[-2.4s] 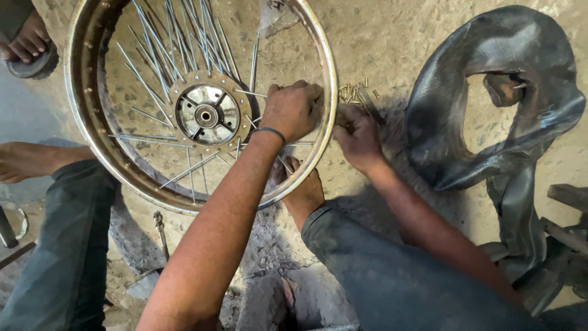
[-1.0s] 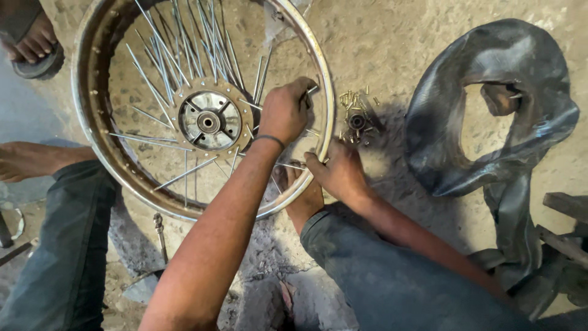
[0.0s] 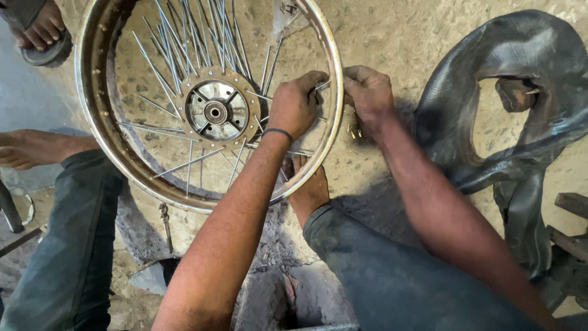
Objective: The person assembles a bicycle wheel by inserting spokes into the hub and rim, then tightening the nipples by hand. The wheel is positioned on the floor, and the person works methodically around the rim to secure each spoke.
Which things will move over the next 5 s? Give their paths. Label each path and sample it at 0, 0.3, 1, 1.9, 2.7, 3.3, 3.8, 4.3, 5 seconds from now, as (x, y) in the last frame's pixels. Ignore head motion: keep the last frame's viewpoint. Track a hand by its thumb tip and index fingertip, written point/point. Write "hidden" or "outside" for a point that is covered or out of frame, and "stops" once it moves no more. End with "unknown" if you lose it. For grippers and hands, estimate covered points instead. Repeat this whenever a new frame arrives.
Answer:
spoked metal wheel: (211, 90) (209, 93) (212, 91) (212, 92) (213, 93) (213, 91) (211, 90) (217, 98) (220, 104)
left hand: (312, 93)/(324, 77) (320, 84)/(320, 78) (325, 83)/(322, 85) (326, 86)/(322, 84) (324, 83)/(322, 83) (322, 85)/(320, 80) (317, 79)/(315, 75) (186, 119)/(185, 124) (246, 72)/(243, 69)
right hand: (340, 79)/(335, 76) (341, 96)/(334, 82) (355, 97)/(349, 86) (353, 100)/(353, 94) (365, 93)/(360, 92) (360, 94)/(356, 93) (358, 90)/(354, 93) (328, 82)/(339, 91) (319, 152)/(323, 155)

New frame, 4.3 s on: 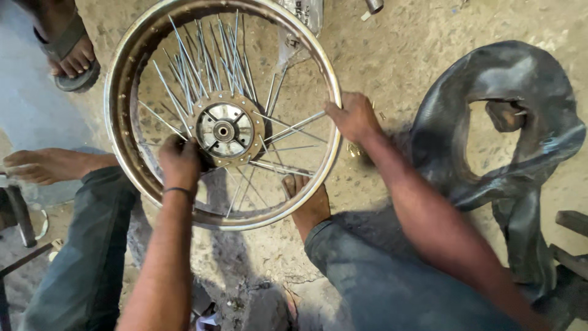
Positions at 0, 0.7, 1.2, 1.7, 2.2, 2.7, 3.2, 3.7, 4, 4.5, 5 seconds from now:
spoked metal wheel: (223, 118) (225, 124) (224, 127) (224, 121) (222, 123) (220, 125) (212, 124) stops
left hand: (195, 137)/(193, 142) (249, 95)/(247, 92) (247, 96)/(251, 92) (243, 97)/(234, 89) (249, 102)/(249, 100) (279, 114)/(277, 100) (299, 120)/(304, 114) (308, 120)/(314, 115) (310, 119)/(314, 114) (309, 120)/(315, 114) (313, 117)/(313, 117)
right hand: (326, 103)/(337, 111) (317, 169)/(321, 171) (317, 168)/(320, 170) (317, 168)/(321, 169) (316, 169)/(320, 168) (350, 146)/(346, 148) (337, 119)/(338, 121) (331, 116)/(322, 114) (329, 119)/(324, 117) (328, 114)/(326, 116) (327, 110)/(326, 121)

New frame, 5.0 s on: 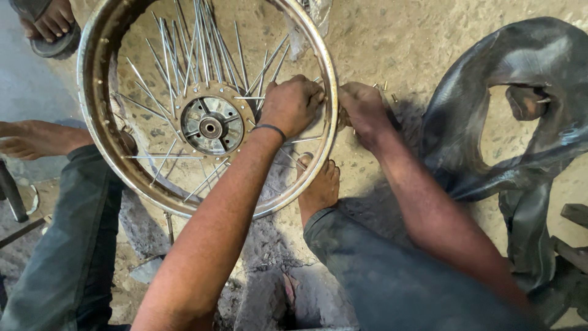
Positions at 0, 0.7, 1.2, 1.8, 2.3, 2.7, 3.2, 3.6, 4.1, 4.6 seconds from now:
spoked metal wheel: (209, 103) (214, 103) (216, 102) (214, 103) (212, 106) (212, 106) (221, 110) (223, 105) (226, 106) (230, 106)
left hand: (320, 98)/(319, 99) (323, 103)/(321, 96) (307, 78)/(309, 68) (307, 81)/(314, 70) (307, 81)/(314, 71) (307, 79)/(315, 71) (312, 71)/(312, 70) (317, 71)/(317, 74) (304, 77)/(299, 66) (166, 184)/(156, 189)
right hand: (335, 91)/(333, 103) (374, 95)/(370, 89) (356, 73)/(354, 66) (333, 67)/(327, 63) (329, 63)/(327, 59) (332, 61)/(326, 63) (328, 60)/(325, 68) (321, 67)/(330, 68) (324, 66)/(336, 69) (325, 69)/(339, 70)

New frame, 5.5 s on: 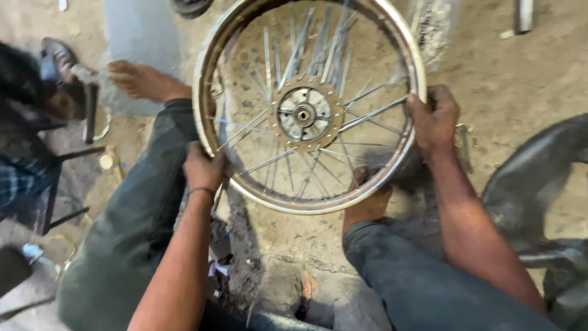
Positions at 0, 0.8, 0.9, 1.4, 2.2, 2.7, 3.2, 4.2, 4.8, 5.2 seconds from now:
spoked metal wheel: (308, 99) (305, 99) (301, 103) (295, 105) (288, 106) (292, 104) (293, 110) (302, 99) stops
left hand: (221, 146)/(206, 144) (389, 121)/(392, 121) (391, 119)/(394, 119) (409, 112)/(396, 114) (396, 111)/(394, 114) (395, 112)/(393, 109) (396, 113)/(394, 113) (394, 124)/(394, 123) (399, 121)/(395, 121) (392, 125)/(401, 117)
right hand: (415, 95)/(420, 98) (416, 110)/(424, 114) (415, 115)/(416, 117) (416, 110)/(413, 108) (410, 114)/(405, 118) (420, 116)/(410, 121) (422, 115)/(412, 117) (402, 134)/(412, 130) (409, 132)/(408, 124) (459, 143)/(467, 145)

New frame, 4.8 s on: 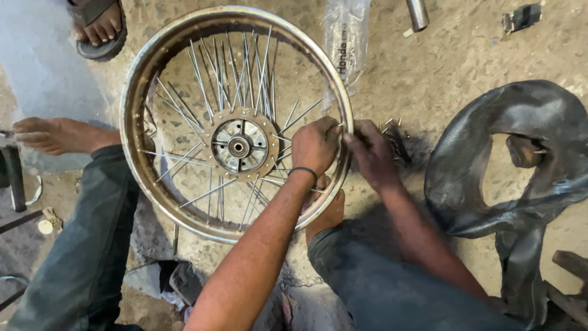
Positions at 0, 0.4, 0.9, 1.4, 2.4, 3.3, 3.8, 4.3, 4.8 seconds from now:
flat metal spoke wrench: (401, 144) (399, 139) (401, 126) (358, 129) (334, 104) hidden hidden hidden hidden
clear printed plastic bag: (345, 46) (345, 46) (345, 46) (345, 46) (345, 46) (345, 46) (391, 41) (393, 48) (393, 48)
right hand: (348, 139)/(346, 131) (397, 137)/(404, 138) (410, 125)/(410, 125) (362, 127)/(369, 122) (327, 107)/(336, 101) (373, 115)/(338, 115) (380, 108)/(404, 77) (336, 121)/(336, 114) (339, 114)/(340, 95)

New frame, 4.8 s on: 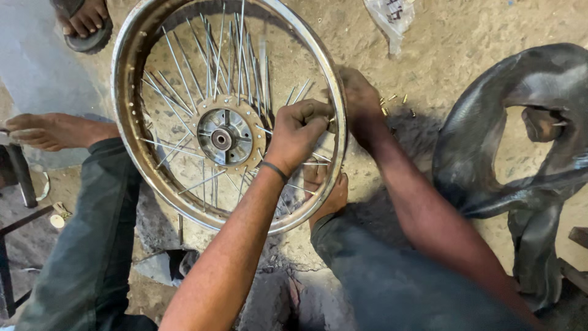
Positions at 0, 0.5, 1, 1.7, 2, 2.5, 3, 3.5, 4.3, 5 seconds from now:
flat metal spoke wrench: hidden hidden (353, 146) (329, 137) (327, 134) (345, 137) (330, 116) (315, 95) (341, 129) (321, 67)
left hand: (322, 120)/(332, 114) (320, 118)/(335, 114) (334, 127)/(330, 115) (329, 128)/(327, 116) (321, 117)/(327, 112) (327, 118)/(330, 115) (326, 121)/(321, 114) (323, 120)/(321, 103) (328, 117)/(325, 116) (322, 118)/(321, 115)
right hand: (332, 94)/(333, 74) (363, 98)/(328, 111) (355, 116)/(337, 132) (326, 143)/(335, 134) (328, 133)/(333, 130) (341, 141)/(352, 143) (313, 74)/(317, 67) (317, 90)/(322, 81) (343, 148)/(344, 143) (341, 63)/(342, 63)

